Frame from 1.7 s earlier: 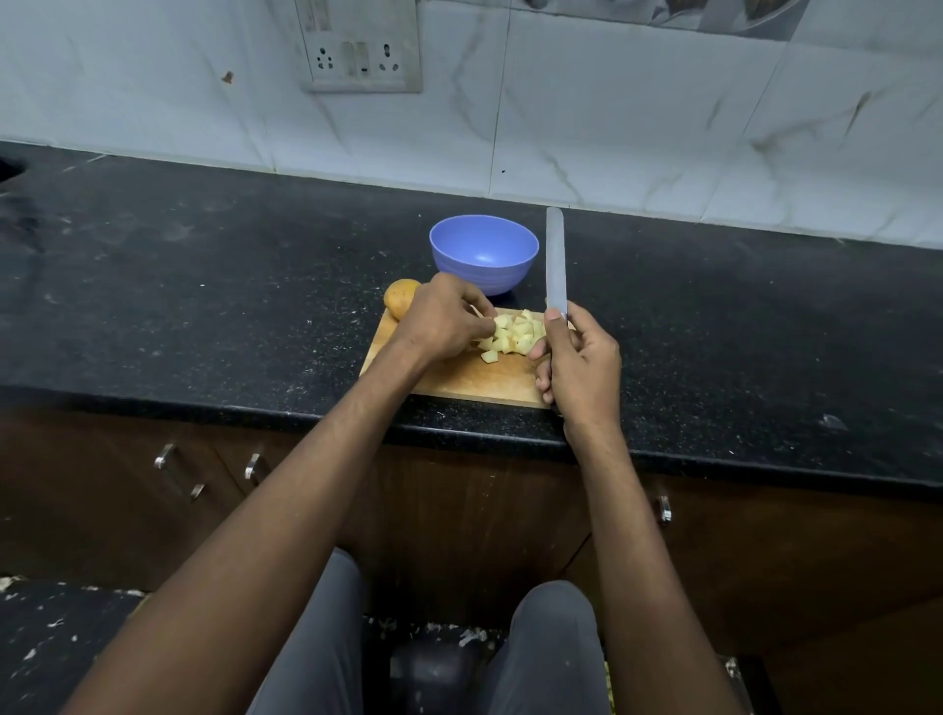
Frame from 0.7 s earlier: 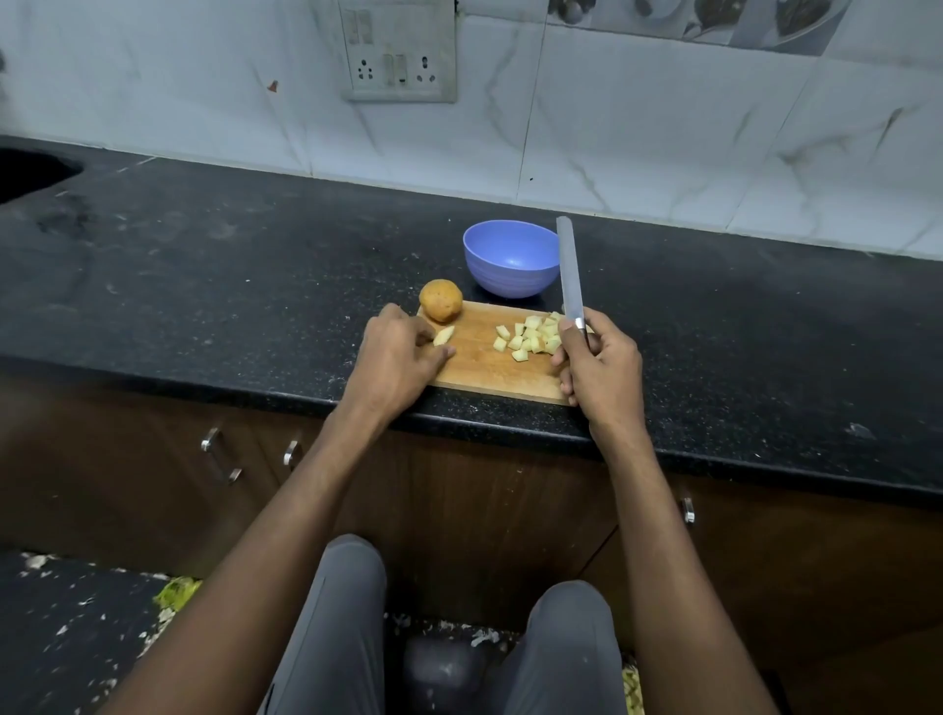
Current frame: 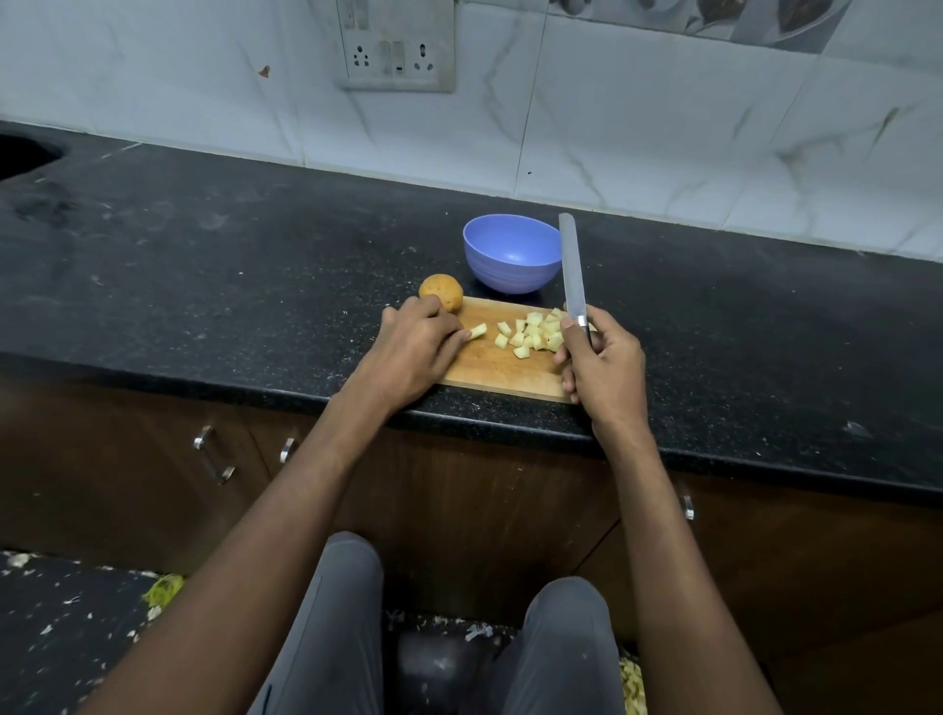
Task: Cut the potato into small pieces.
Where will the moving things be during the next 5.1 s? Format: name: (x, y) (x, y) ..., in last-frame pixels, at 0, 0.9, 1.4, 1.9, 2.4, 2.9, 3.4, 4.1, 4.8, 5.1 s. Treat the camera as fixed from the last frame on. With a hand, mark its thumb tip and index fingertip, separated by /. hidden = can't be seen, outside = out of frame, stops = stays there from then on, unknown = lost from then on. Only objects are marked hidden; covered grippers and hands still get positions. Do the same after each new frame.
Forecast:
kitchen knife: (576, 299) (514, 321) (496, 370) (490, 363) (485, 368) (480, 364) (472, 370) (616, 298) (605, 307) (606, 307)
left hand: (467, 334)/(457, 339) (457, 340)/(459, 328) (455, 338)/(461, 327) (455, 339)/(460, 327) (455, 339)/(457, 327) (454, 337)/(453, 312) (453, 338)/(454, 317) (484, 342)/(485, 317) (495, 330)/(492, 328) (517, 313)/(520, 321)
right hand: (571, 317)/(564, 307) (516, 363)/(527, 299) (501, 412)/(508, 350) (492, 409)/(502, 344) (487, 413)/(500, 349) (481, 411)/(492, 343) (470, 415)/(485, 352) (603, 320)/(631, 284) (599, 323)/(624, 287) (598, 324)/(620, 286)

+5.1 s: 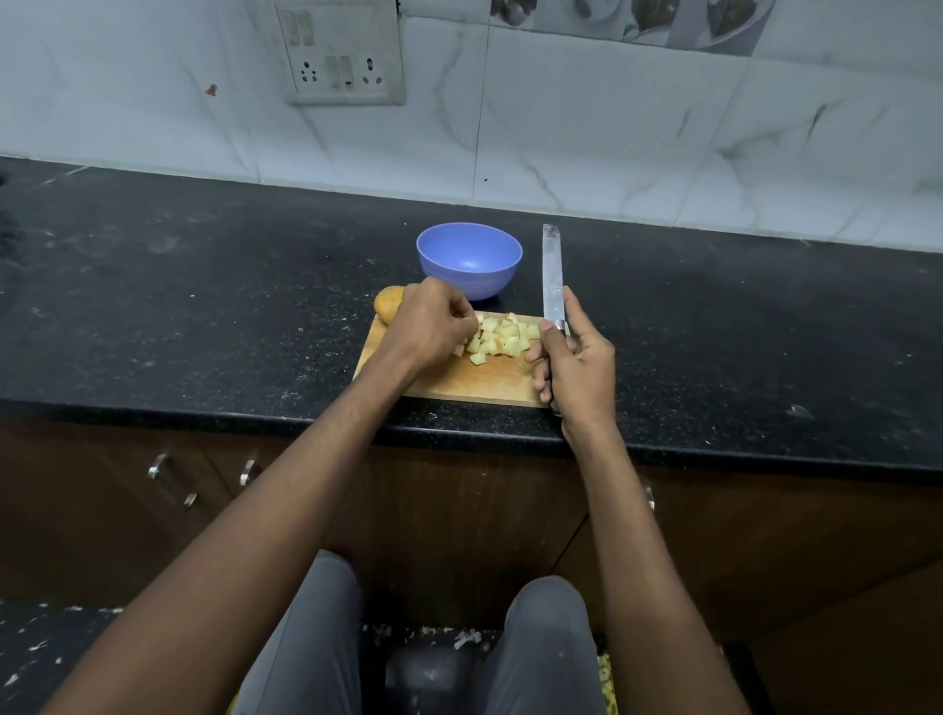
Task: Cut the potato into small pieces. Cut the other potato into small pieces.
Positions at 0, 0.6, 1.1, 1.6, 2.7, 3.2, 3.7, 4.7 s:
kitchen knife: (556, 310) (554, 310) (563, 313) (551, 316) (556, 316) (557, 314) (583, 316) (582, 316)
pile of diced potato: (502, 338) (502, 338) (502, 338) (499, 337) (507, 337) (515, 324) hidden hidden
left hand: (470, 320)/(474, 328) (450, 301)/(469, 291) (450, 335)/(450, 307) (470, 349)/(464, 300) (498, 345)/(485, 312) (525, 317)/(505, 324) (524, 301)/(511, 315) (536, 303)/(514, 275)
right hand: (548, 326)/(568, 288) (548, 326)/(571, 288) (544, 326)/(576, 291) (537, 333)/(562, 294) (540, 329)/(562, 297) (540, 330)/(554, 295) (564, 327)/(574, 299) (564, 328)/(566, 307)

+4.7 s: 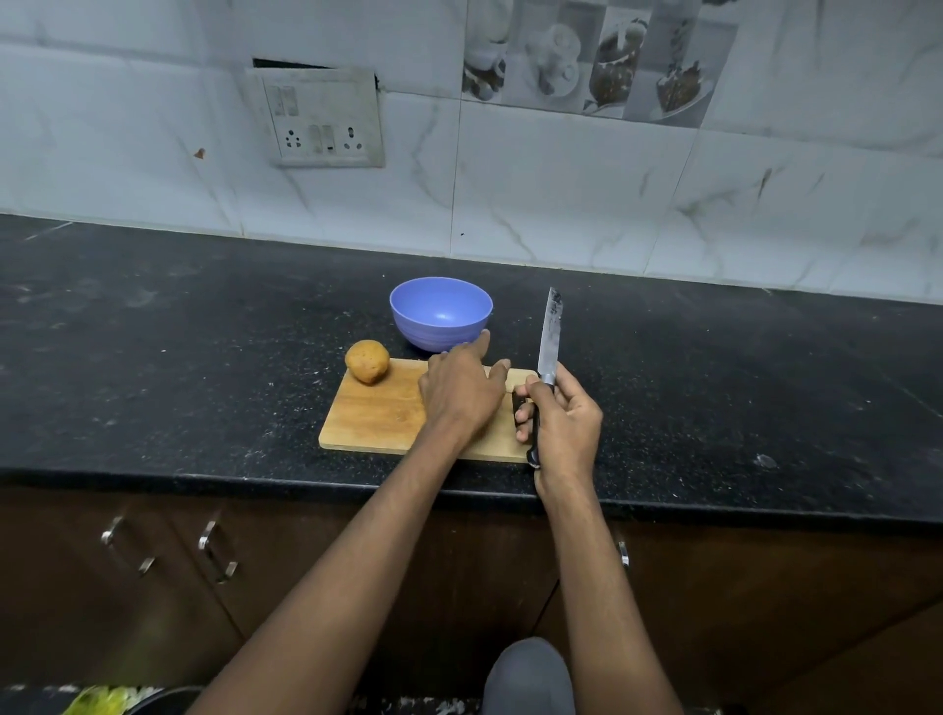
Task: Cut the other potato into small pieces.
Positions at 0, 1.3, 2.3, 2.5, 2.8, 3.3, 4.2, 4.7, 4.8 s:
kitchen knife: (547, 370) (524, 371) (395, 398) (393, 399) (392, 399) (389, 401) (382, 407) stops
brown potato: (367, 361) (386, 385) stops
left hand: (503, 357)/(483, 329) (404, 409)/(388, 368) (390, 410)/(386, 363) (390, 403)/(387, 361) (388, 405)/(386, 364) (384, 403)/(385, 366) stops
right hand: (529, 382)/(531, 361) (513, 383)/(514, 358) (399, 436)/(416, 377) (393, 439)/(413, 382) (390, 437)/(411, 378) (384, 442)/(413, 379) (377, 446)/(393, 400) (360, 451)/(379, 409) (373, 446)/(389, 395)

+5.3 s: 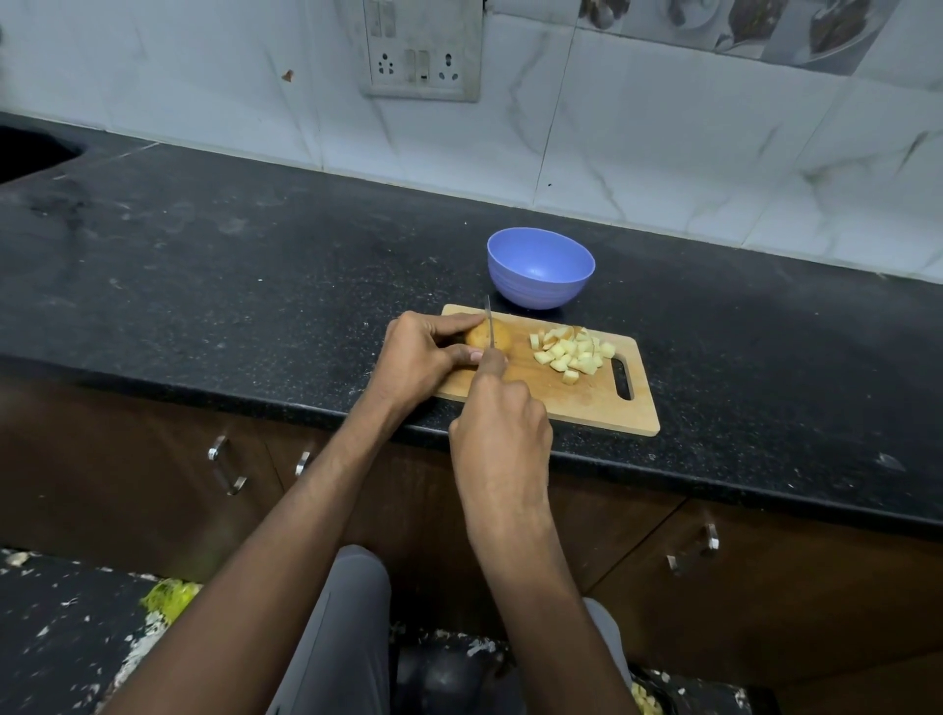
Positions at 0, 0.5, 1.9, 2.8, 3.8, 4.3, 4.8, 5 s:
kitchen knife: (492, 345) (506, 355) (491, 362) (482, 373) (516, 308) (492, 294) (467, 278) (464, 283)
brown potato: (489, 338) (503, 341) (482, 347) (474, 340) (459, 341) stops
potato half: hidden hidden hidden hidden (492, 344) (479, 325) (463, 307) (461, 311)
left hand: (479, 354)/(479, 315) (490, 357)/(488, 313) (474, 372)/(505, 330) (466, 363)/(499, 323) (478, 369)/(456, 291) (474, 361)/(454, 322) stops
right hand: (486, 383)/(504, 332) (507, 390)/(510, 356) (491, 400)/(496, 348) (491, 413)/(493, 373) (495, 335)/(514, 324) (484, 332)/(495, 313) (460, 324)/(470, 292) (462, 322)/(472, 296)

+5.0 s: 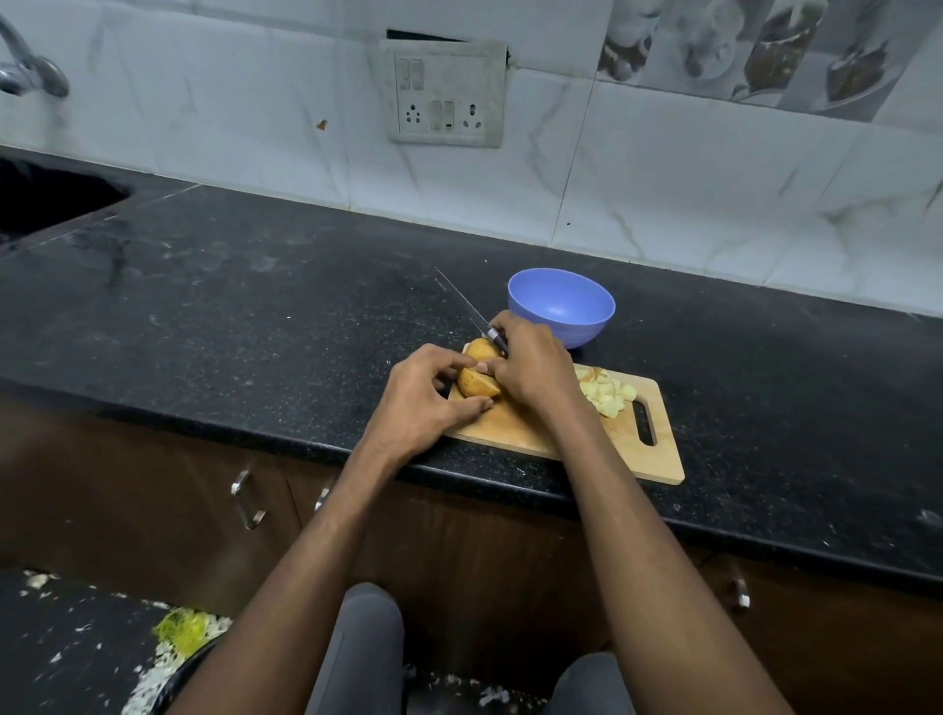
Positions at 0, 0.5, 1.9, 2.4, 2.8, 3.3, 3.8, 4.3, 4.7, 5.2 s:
kitchen knife: (485, 324) (506, 337) (541, 362) (550, 403) (533, 418) (532, 406) (532, 418) stops
brown potato: (476, 383) (475, 381) (505, 387) (515, 390) stops
left hand: (490, 402)/(477, 361) (487, 401)/(466, 363) (521, 418)/(509, 367) (520, 414)/(517, 368) (515, 414)/(510, 365) stops
right hand: (483, 362)/(493, 336) (481, 376)/(503, 363) (524, 385)/(526, 384) (547, 429)/(541, 400) (536, 449)/(547, 386) (528, 457)/(546, 386) (527, 465)/(544, 411) (530, 461)/(534, 400) (532, 454)/(537, 409) (536, 459)/(539, 411)

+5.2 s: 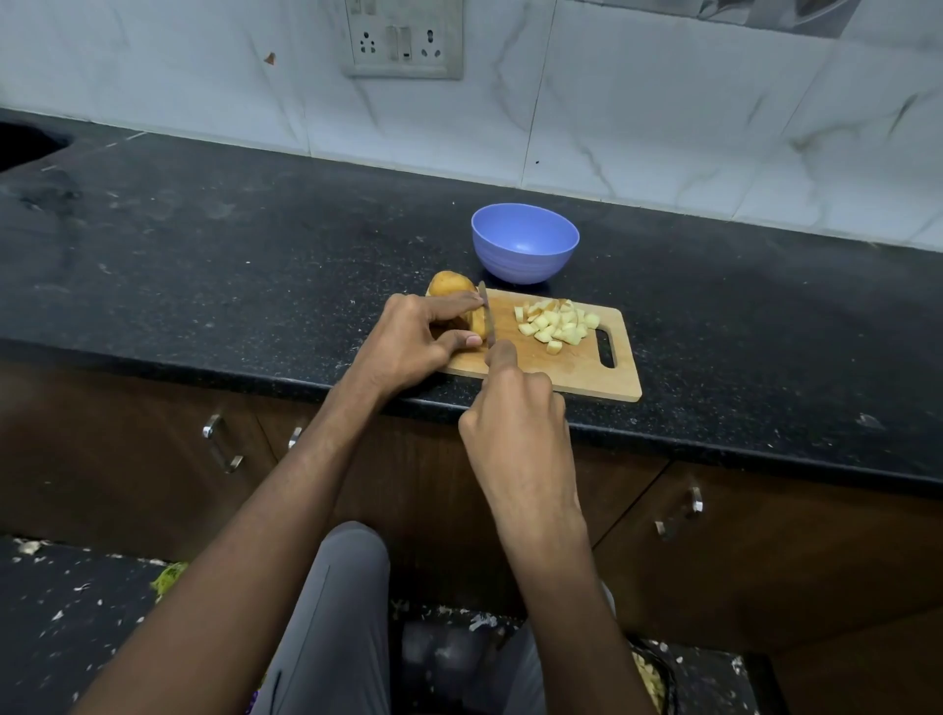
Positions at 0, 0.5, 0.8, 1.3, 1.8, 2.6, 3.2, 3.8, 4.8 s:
kitchen knife: (491, 338) (490, 346) (485, 344) (489, 363) (506, 379) (525, 348) (504, 359) (493, 351) (491, 345)
brown potato: (479, 321) (479, 323) (479, 321) (478, 325) (447, 311) (453, 326) stops
left hand: (473, 338)/(477, 299) (475, 340)/(480, 298) (469, 339)/(476, 299) (478, 350)/(486, 302) (455, 335)/(465, 291) (497, 344)/(489, 302) (483, 342)/(479, 296) stops
right hand: (494, 376)/(496, 331) (485, 391)/(494, 331) (475, 382)/(486, 322) (502, 408)/(499, 368) (510, 413)/(510, 389) (520, 380)/(528, 345) (498, 386)/(509, 361) (493, 393)/(500, 359) (487, 389)/(499, 334)

